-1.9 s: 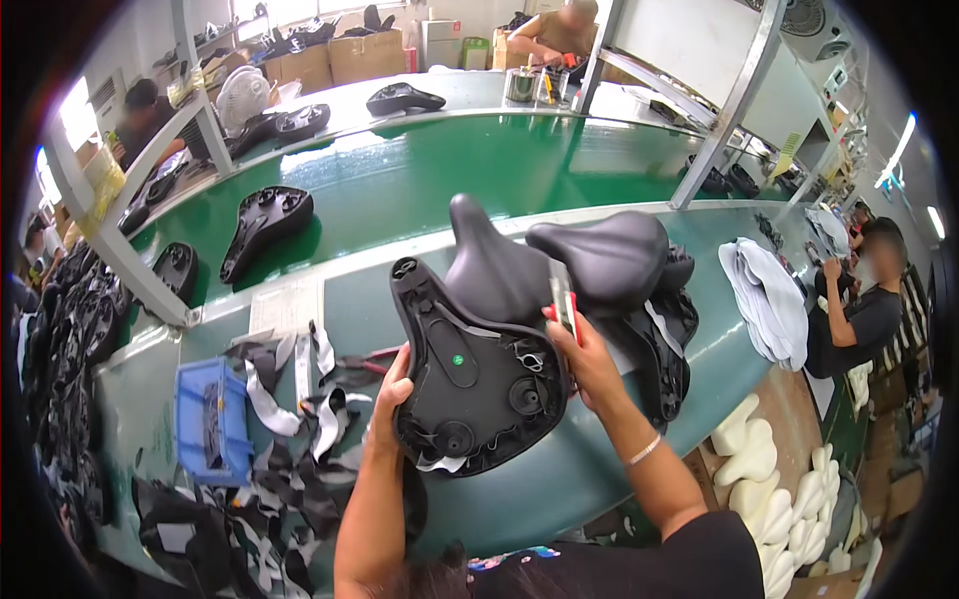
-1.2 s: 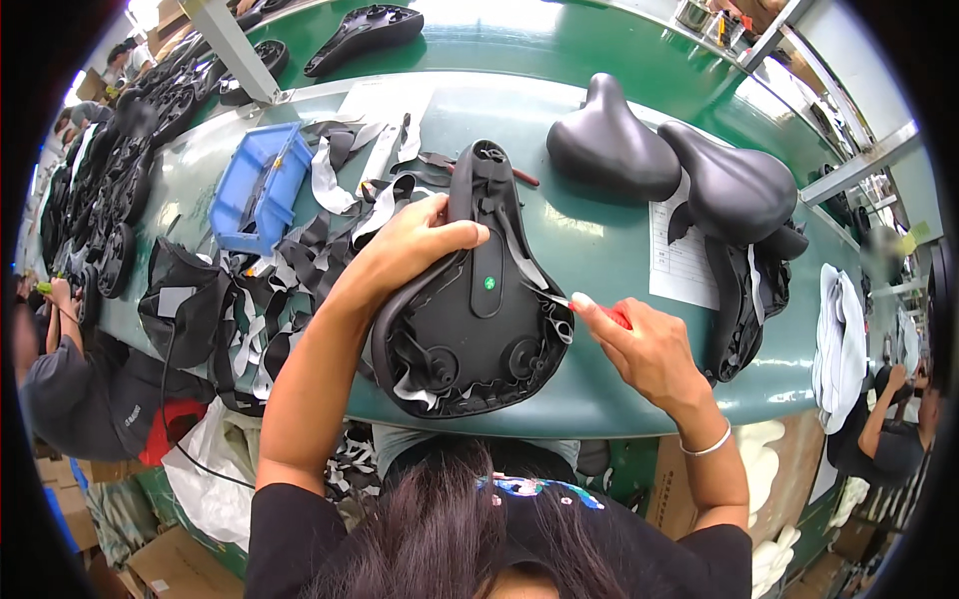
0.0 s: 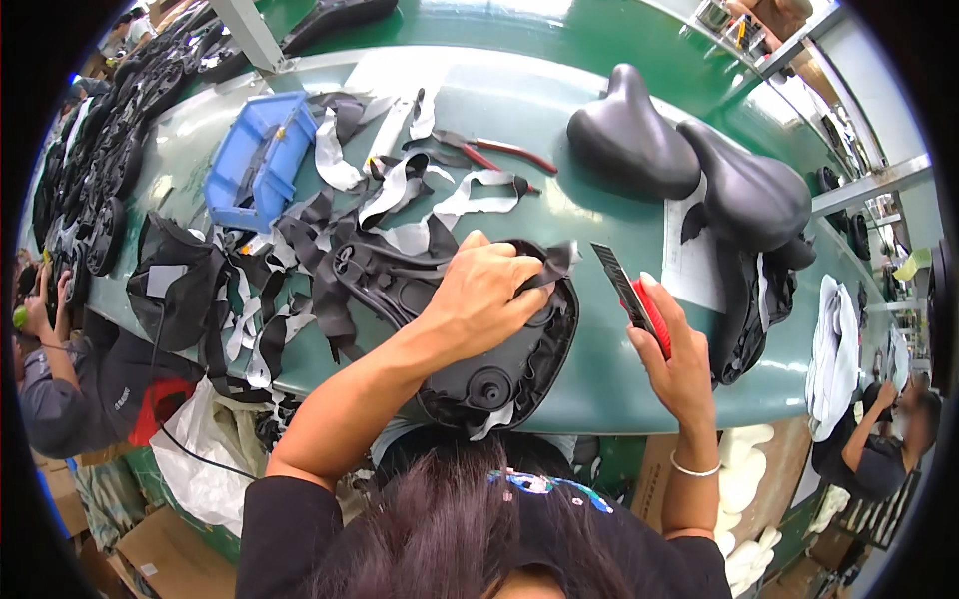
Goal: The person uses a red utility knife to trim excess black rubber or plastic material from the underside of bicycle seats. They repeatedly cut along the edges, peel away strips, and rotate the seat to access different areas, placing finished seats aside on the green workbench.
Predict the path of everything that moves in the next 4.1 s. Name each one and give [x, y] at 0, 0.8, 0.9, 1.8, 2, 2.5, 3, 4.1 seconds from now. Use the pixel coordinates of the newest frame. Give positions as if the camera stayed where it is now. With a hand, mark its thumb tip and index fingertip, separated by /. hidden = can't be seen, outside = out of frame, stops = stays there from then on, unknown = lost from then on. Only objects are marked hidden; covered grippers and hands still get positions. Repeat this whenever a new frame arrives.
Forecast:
red utility knife: [637, 304] [595, 322] [608, 319] [610, 271] [604, 282] [589, 350] [619, 341] [642, 314]
black bicycle seat: [472, 337] [478, 316] [478, 316] [478, 316] [481, 338] [470, 317] [521, 363] [494, 315]
black and white trim strip: [551, 265] [438, 124] [439, 111] hidden hidden hidden hidden hidden
black and white trim strip: hidden hidden hidden [567, 291] [555, 293] [488, 239] [191, 305] hidden
left hand: [543, 288]/[532, 281] [485, 151]/[492, 162] [489, 182]/[466, 152] [517, 254]/[517, 224] [544, 287]/[546, 277] [456, 187]/[473, 200] [255, 170]/[294, 187] [477, 342]/[440, 285]
right hand: [623, 334]/[643, 272] [604, 352]/[610, 302] [615, 346]/[618, 296] [581, 301]/[599, 251] [589, 311]/[615, 252] [614, 386]/[605, 341] [640, 381]/[623, 331] [606, 338]/[660, 285]

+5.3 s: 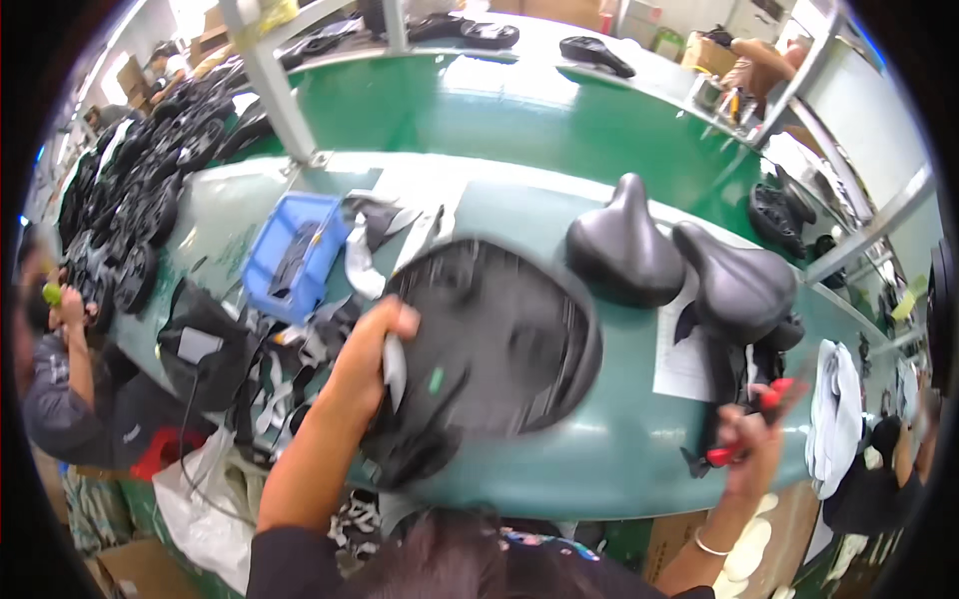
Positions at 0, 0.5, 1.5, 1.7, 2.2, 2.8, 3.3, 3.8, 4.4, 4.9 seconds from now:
red utility knife: [761, 412] [672, 267] [598, 419] [574, 473] [618, 375] [572, 418] [580, 416] [565, 401] [595, 401] [589, 432]
black bicycle seat: [479, 352] [421, 118] stops
black bicycle seat: [625, 249] [614, 235] [486, 394] [480, 411] [467, 428] [475, 442] [485, 428] [492, 442] [487, 432] [494, 400]
black and white trim strip: hidden hidden hidden hidden [586, 389] [537, 359] hidden hidden hidden hidden
black and white trim strip: hidden hidden hidden hidden hidden hidden hidden hidden [548, 403] [502, 357]
left hand: [404, 323]/[420, 309] [533, 349]/[542, 354] [494, 333]/[494, 308] [465, 353]/[460, 329] [408, 412]/[364, 378] [531, 370]/[518, 376] [494, 364]/[477, 350] [485, 378]/[469, 366] [548, 405]/[539, 400] [468, 319]/[476, 321]
right hand: [738, 422]/[745, 392] [654, 270]/[663, 256] [605, 443]/[586, 409] [567, 496]/[581, 455] [597, 380]/[615, 340] [583, 446]/[579, 402] [593, 458]/[585, 415] [561, 428]/[586, 373] [574, 428]/[595, 381] [602, 457]/[601, 414]

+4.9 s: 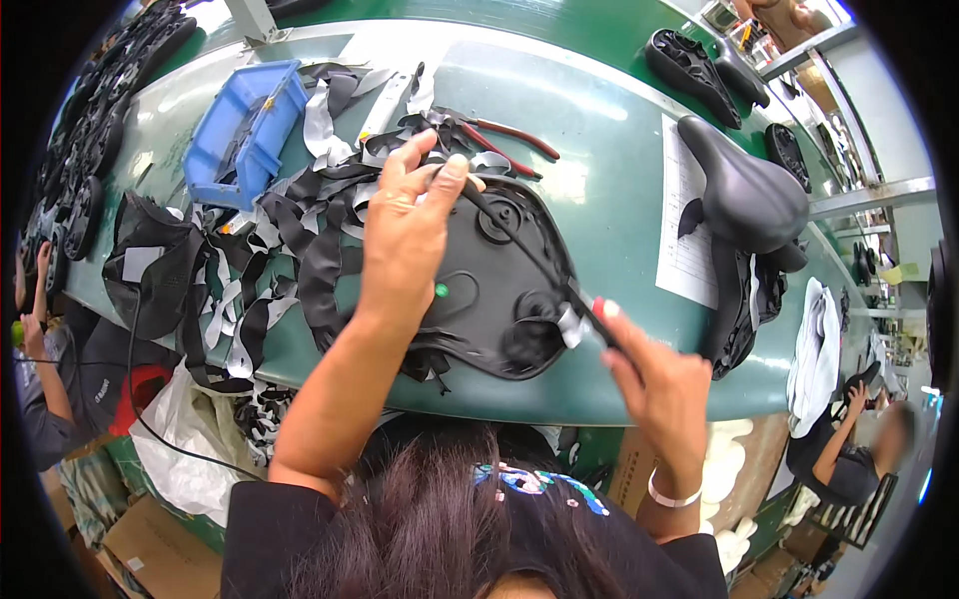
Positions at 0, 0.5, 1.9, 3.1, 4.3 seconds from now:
red utility knife: [599, 325] [610, 350] [639, 55] [638, 297] [651, 315]
black bicycle seat: [479, 285] [496, 345] outside stops
black bicycle seat: [692, 75] [692, 75] [642, 30] [521, 284] [490, 338]
black and white trim strip: [502, 225] [466, 260] hidden hidden hidden
left hand: [463, 174]/[469, 181] [428, 204]/[416, 210] [569, 248]/[555, 243] [550, 207]/[536, 176] [557, 310]/[522, 310]
right hand: [612, 356]/[614, 305] [621, 378]/[614, 329] [622, 53]/[631, 49] [641, 332]/[630, 286] [631, 343]/[657, 284]

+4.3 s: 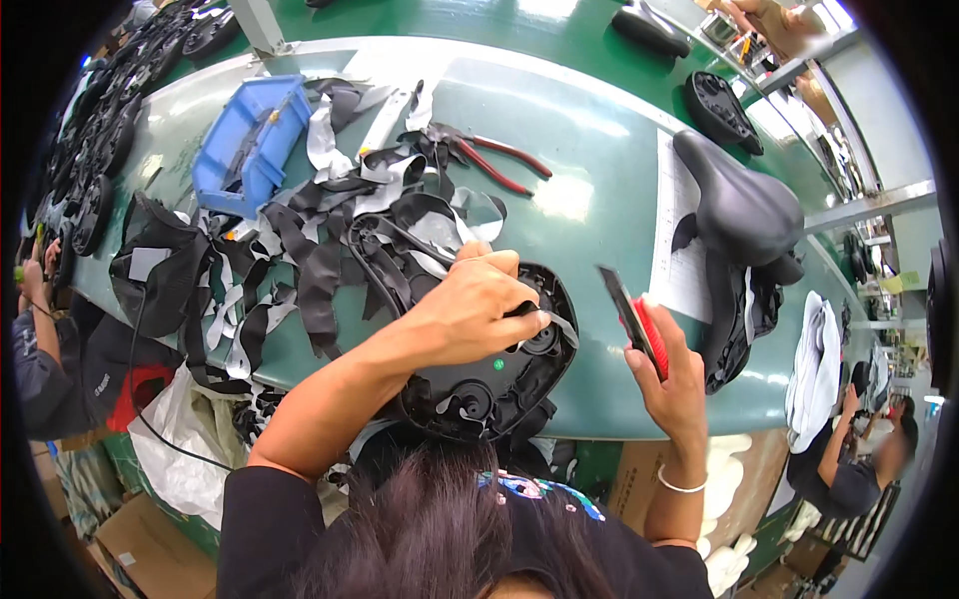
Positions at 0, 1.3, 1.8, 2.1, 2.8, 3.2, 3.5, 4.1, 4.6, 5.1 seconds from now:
red utility knife: [637, 325] [574, 339] [604, 292] [621, 342] [590, 439] [677, 250] [656, 92] outside [683, 91] [615, 62]
black bicycle seat: [477, 347] [461, 306] [492, 349] [509, 354] [515, 361] [524, 297] outside stops
black bicycle seat: [650, 30] [650, 30] [650, 30] [650, 30] [650, 30] [650, 30] [650, 30] outside [543, 99] [552, 121]
black bicycle seat: [722, 111] [722, 111] [722, 111] [722, 111] [722, 111] [722, 111] [722, 111] [722, 111] [722, 111] [584, 30]
black and white trim strip: [551, 319] [502, 178] [413, 296] [509, 280] [256, 152] [380, 149] stops
left hand: [542, 320]/[509, 321] [518, 179]/[519, 180] [224, 236]/[273, 335] [430, 229]/[440, 227] [420, 109]/[411, 70] [505, 215]/[493, 228] [501, 134]/[501, 138] [561, 226]/[560, 222] [464, 114]/[505, 130] [505, 141]/[515, 135]
right hand: [617, 353]/[641, 294] [580, 362]/[586, 310] [633, 316]/[600, 275] [638, 375]/[629, 322] [581, 460]/[607, 415] [651, 263]/[680, 222] [632, 89]/[643, 75] outside [658, 117]/[658, 94] [594, 53]/[601, 57]

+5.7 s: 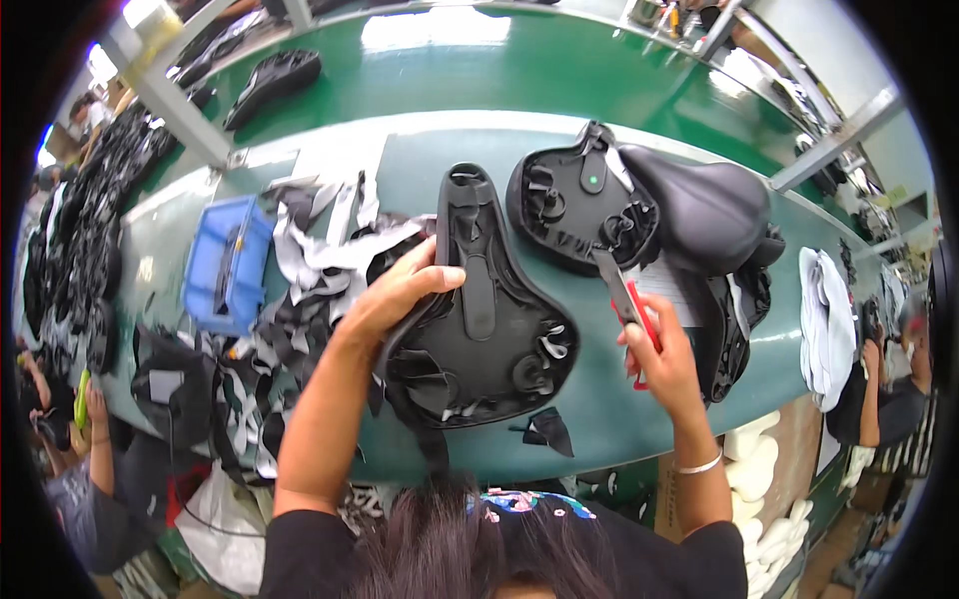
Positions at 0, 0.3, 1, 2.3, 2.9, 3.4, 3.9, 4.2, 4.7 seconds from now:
red utility knife: [629, 311] [576, 339] [535, 352] [545, 368] [585, 369] [601, 399] [656, 401] [662, 388] [424, 446]
black bicycle seat: [479, 322] [462, 363] [436, 430] [430, 379] [461, 424] [475, 433] [456, 446] [295, 76] [295, 76]
black and white trim strip: hidden hidden [518, 372] [490, 296] [314, 382] [488, 331] [401, 335] [384, 322] [372, 477]
pile of black and white scraps: [307, 314] [307, 314] [307, 314] [307, 314] [307, 314] [307, 314] [307, 314] [307, 314] [306, 435]
left hand: [459, 273]/[483, 248] [472, 282]/[472, 272] [394, 376]/[381, 350] [451, 257]/[443, 271] [181, 319]/[236, 385] [537, 268]/[526, 300] [457, 357]/[447, 341] [389, 256]/[366, 242] [350, 495]/[354, 477]
right hand: [626, 329]/[635, 298] [595, 363]/[570, 327] [544, 381]/[566, 317] [558, 393]/[552, 345] [617, 393]/[584, 358] [613, 425]/[602, 381] [633, 410]/[654, 381] [643, 389]/[660, 366] [434, 480]/[422, 435]

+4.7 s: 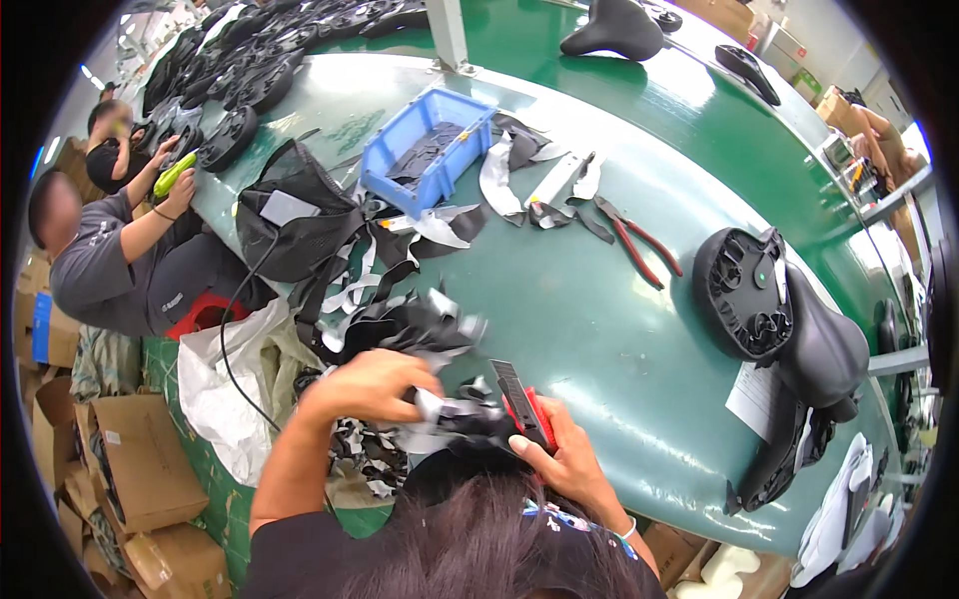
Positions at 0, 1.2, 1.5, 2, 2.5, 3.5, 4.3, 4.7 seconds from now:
red utility knife: [523, 409] [659, 452] [698, 388] [694, 433] [684, 371] [655, 417] [684, 406] [671, 464]
black bicycle seat: [743, 294] [603, 358] [607, 347] [575, 375] [562, 391] [588, 343] [596, 408] [605, 408]
black and white trim strip: hidden hidden hidden hidden [657, 374] [631, 269] [622, 331] [662, 323]
left hand: [417, 415]/[431, 400] [619, 283]/[613, 290] [666, 288]/[668, 277] [570, 305]/[557, 288] [638, 379]/[647, 344] [612, 209]/[611, 228] [603, 347]/[599, 314] [636, 138]/[639, 158]
right hand: [513, 443]/[525, 398] [642, 465]/[662, 429] [689, 424]/[695, 373] [652, 443]/[696, 409] [660, 395]/[702, 351] [656, 443]/[674, 400] [695, 439]/[697, 394] [661, 490]/[688, 447]

